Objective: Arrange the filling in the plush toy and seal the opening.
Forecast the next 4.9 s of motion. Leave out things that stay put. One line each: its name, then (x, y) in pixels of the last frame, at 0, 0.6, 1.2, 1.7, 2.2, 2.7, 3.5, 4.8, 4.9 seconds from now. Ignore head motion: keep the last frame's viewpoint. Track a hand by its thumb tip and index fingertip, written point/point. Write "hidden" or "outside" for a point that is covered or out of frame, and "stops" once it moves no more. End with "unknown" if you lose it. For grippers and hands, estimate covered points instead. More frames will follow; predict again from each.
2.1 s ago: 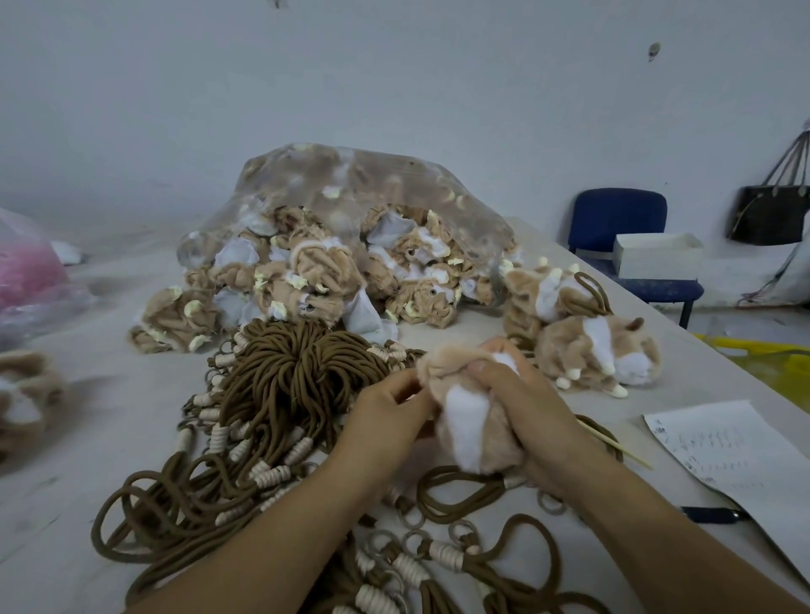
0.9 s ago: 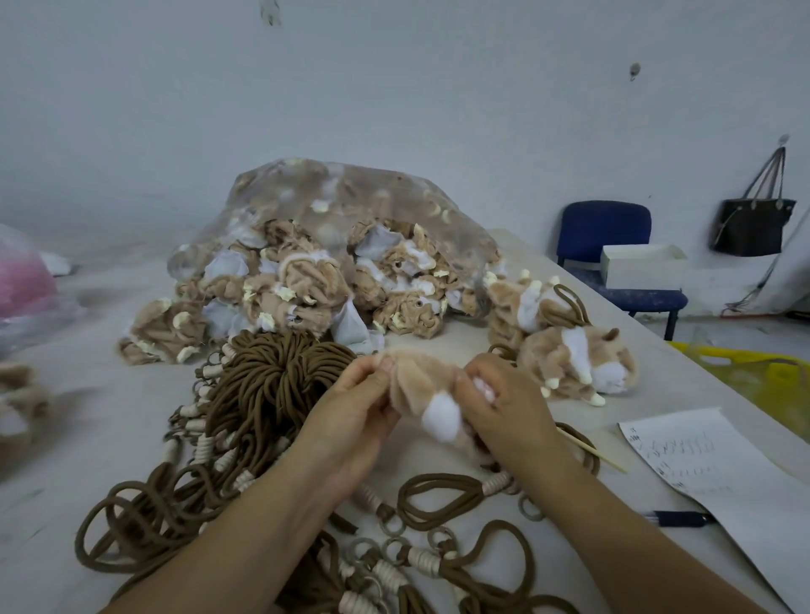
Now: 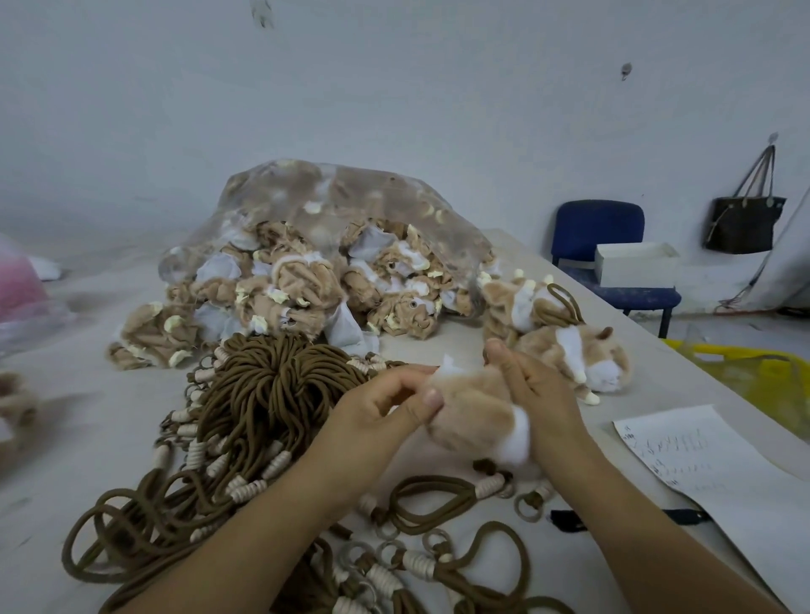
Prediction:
tan and white plush toy: (476, 413) (455, 404) (418, 423) (420, 442) (402, 445) (422, 453) (426, 449) (432, 440) (432, 436)
left hand: (441, 387)/(445, 404) (437, 399)/(415, 402) (396, 374)/(403, 355) (388, 360)/(400, 359) (378, 358)/(382, 362) (395, 374)/(399, 376) (401, 373)/(406, 382) (422, 405)/(414, 399) (419, 400)/(411, 396)
right hand: (491, 345)/(484, 383) (482, 354)/(493, 388) (422, 406)/(414, 396) (477, 362)/(504, 401) (421, 392)/(406, 392) (432, 389)/(409, 393) (429, 386)/(436, 395) (437, 386)/(439, 383) (432, 391)/(440, 386)

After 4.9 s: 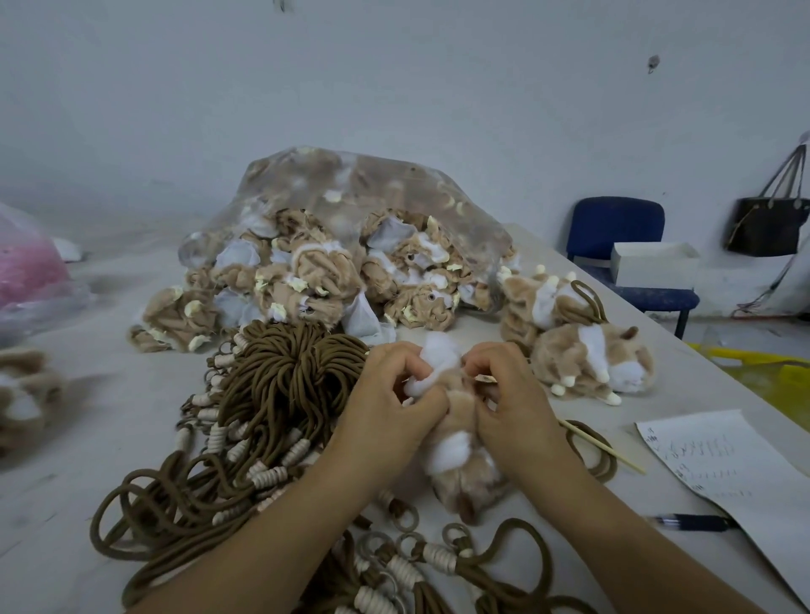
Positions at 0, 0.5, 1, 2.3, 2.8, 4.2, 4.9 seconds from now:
tan and white plush toy: (453, 430) (449, 442) (447, 441) (444, 414) (466, 403) (461, 402) (451, 404)
left hand: (441, 393)/(434, 389) (425, 369)/(424, 372) (428, 366)/(431, 362) (428, 375)/(416, 373) (452, 391)/(453, 371) (450, 384)/(429, 408) (432, 368)/(426, 397)
right hand: (453, 385)/(463, 380) (453, 383)/(463, 380) (458, 385)/(463, 384) (437, 394)/(438, 377) (480, 364)/(482, 373) (469, 371)/(475, 380) (449, 380)/(467, 377)

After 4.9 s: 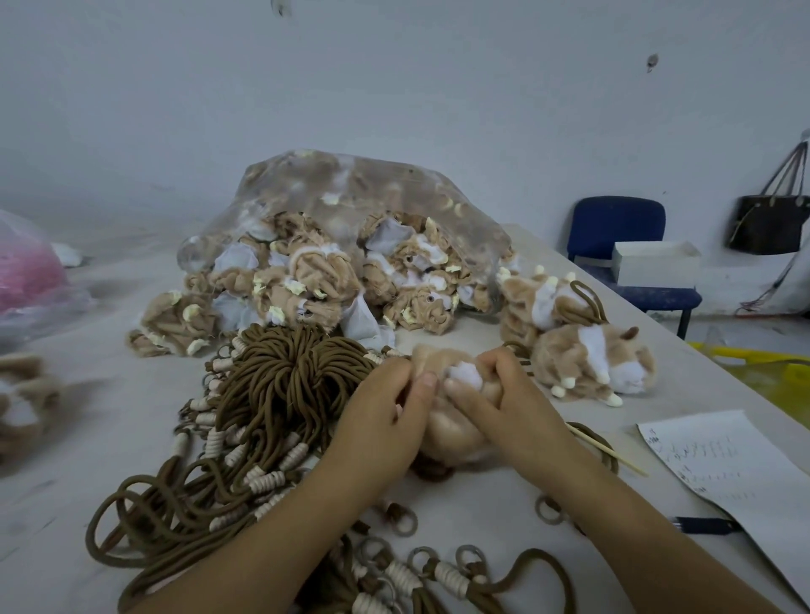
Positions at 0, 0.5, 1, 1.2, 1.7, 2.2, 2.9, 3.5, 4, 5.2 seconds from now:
tan and white plush toy: (449, 408) (453, 395) (450, 394) (448, 412) (426, 397) (418, 386) (444, 399) (449, 400) (456, 391) (395, 365)
thin wooden stick: (597, 444) (597, 444) (597, 444) (597, 444) (597, 444) (597, 444) (597, 444) (597, 444) (597, 444) (499, 385)
left hand: (430, 371)/(424, 401) (424, 360)/(410, 402) (438, 372)/(436, 386) (445, 381)/(433, 396) (417, 371)/(398, 391) (416, 377)/(402, 389) (419, 361)/(408, 409) (435, 376)/(426, 417) (448, 385)/(447, 358) (397, 365)/(422, 362)
right hand: (447, 383)/(466, 380) (492, 334)/(489, 372) (471, 351)/(472, 361) (455, 364)/(459, 372) (441, 396)/(450, 378) (437, 419)/(426, 416) (472, 378)/(457, 350) (461, 377)/(461, 375) (475, 374)/(492, 383) (520, 355)/(521, 360)

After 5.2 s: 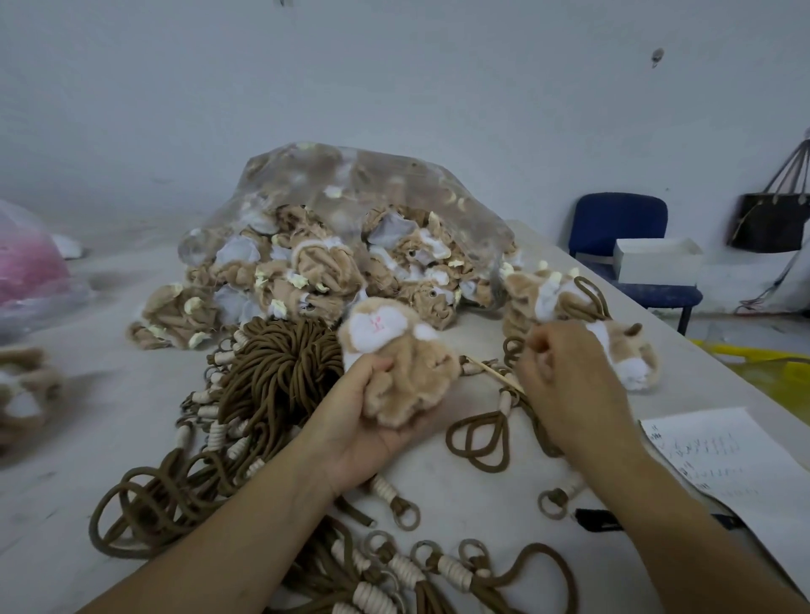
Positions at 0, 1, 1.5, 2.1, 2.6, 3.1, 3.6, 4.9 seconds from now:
tan and white plush toy: (399, 360) (368, 334) (405, 353) (410, 366) (420, 364) (427, 390) (421, 390) (437, 397)
thin wooden stick: (504, 380) (462, 373) (467, 372) hidden hidden hidden hidden hidden
left hand: (401, 360)/(426, 356) (351, 327)/(409, 327) (410, 343)/(412, 329) (382, 331)/(415, 332) (414, 342)/(384, 278) (432, 356)/(447, 376) (407, 332)/(425, 326) (427, 353)/(449, 379)
right hand: (524, 350)/(525, 356) (475, 383)/(487, 401) (467, 380)/(477, 397) (462, 387)/(473, 405) (467, 384)/(471, 400) (457, 395)/(467, 416) (463, 391)/(468, 408) (465, 403)/(459, 412)

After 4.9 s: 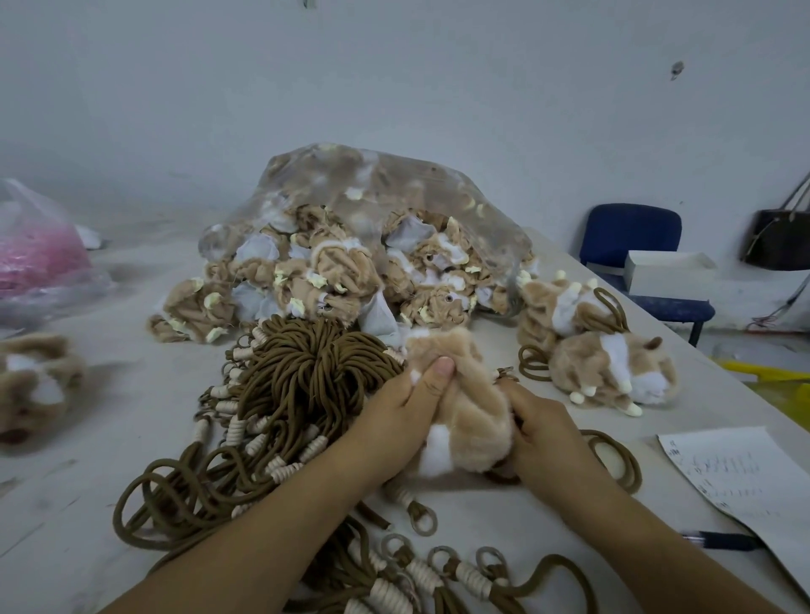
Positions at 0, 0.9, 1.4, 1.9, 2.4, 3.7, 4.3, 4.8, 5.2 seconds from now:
tan and white plush toy: (458, 403) (446, 410) (445, 406) (445, 403) (452, 421) (452, 417) (455, 423) (462, 439) (460, 400)
left hand: (451, 358)/(469, 385) (435, 347)/(454, 350) (418, 347)/(433, 363) (417, 338)/(443, 365) (433, 354)/(460, 384) (429, 343)/(460, 375) (440, 353)/(447, 410) (445, 361)/(479, 387) (438, 351)/(459, 349)
right hand: (484, 410)/(478, 418) (480, 396)/(488, 420) (478, 399)/(489, 426) (495, 394)/(491, 411) (472, 408)/(474, 421) (475, 399)/(484, 427) (486, 402)/(496, 431) (487, 395)/(517, 424) (493, 394)/(509, 424)

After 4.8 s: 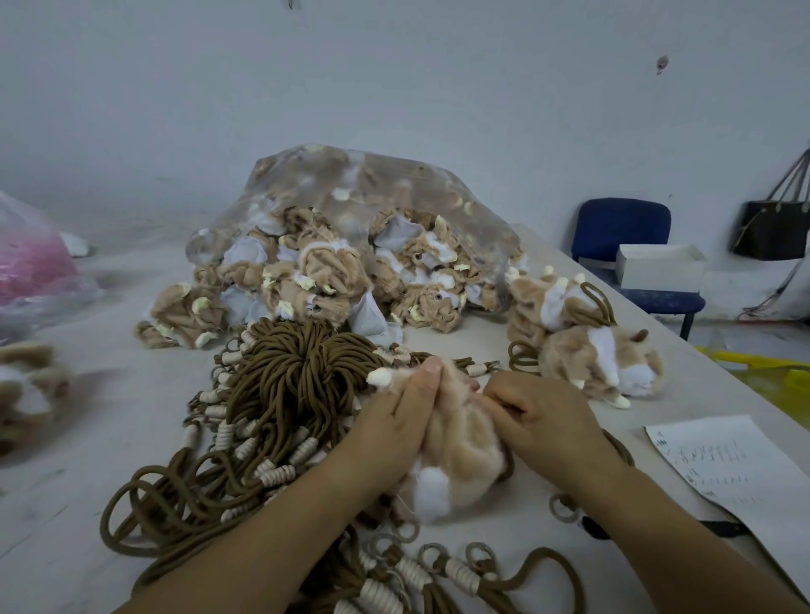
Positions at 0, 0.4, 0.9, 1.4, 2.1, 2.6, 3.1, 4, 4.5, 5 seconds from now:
tan and white plush toy: (449, 437) (446, 398) (443, 402) (450, 417) (433, 400) (439, 412) (452, 423) (429, 379) (421, 392) (444, 417)
left hand: (430, 359)/(466, 384) (423, 350)/(445, 347) (407, 341)/(439, 344) (429, 348)/(452, 371) (400, 340)/(432, 345) (412, 354)/(426, 393) (429, 354)/(446, 417) (417, 352)/(407, 345) (413, 350)/(418, 352) (436, 353)/(458, 378)
right hand: (473, 392)/(504, 420) (482, 390)/(498, 420) (490, 388)/(521, 418) (474, 386)/(498, 422) (474, 392)/(498, 426) (470, 388)/(492, 429) (467, 386)/(507, 421) (494, 380)/(512, 416) (486, 385)/(518, 418) (469, 384)/(493, 424)

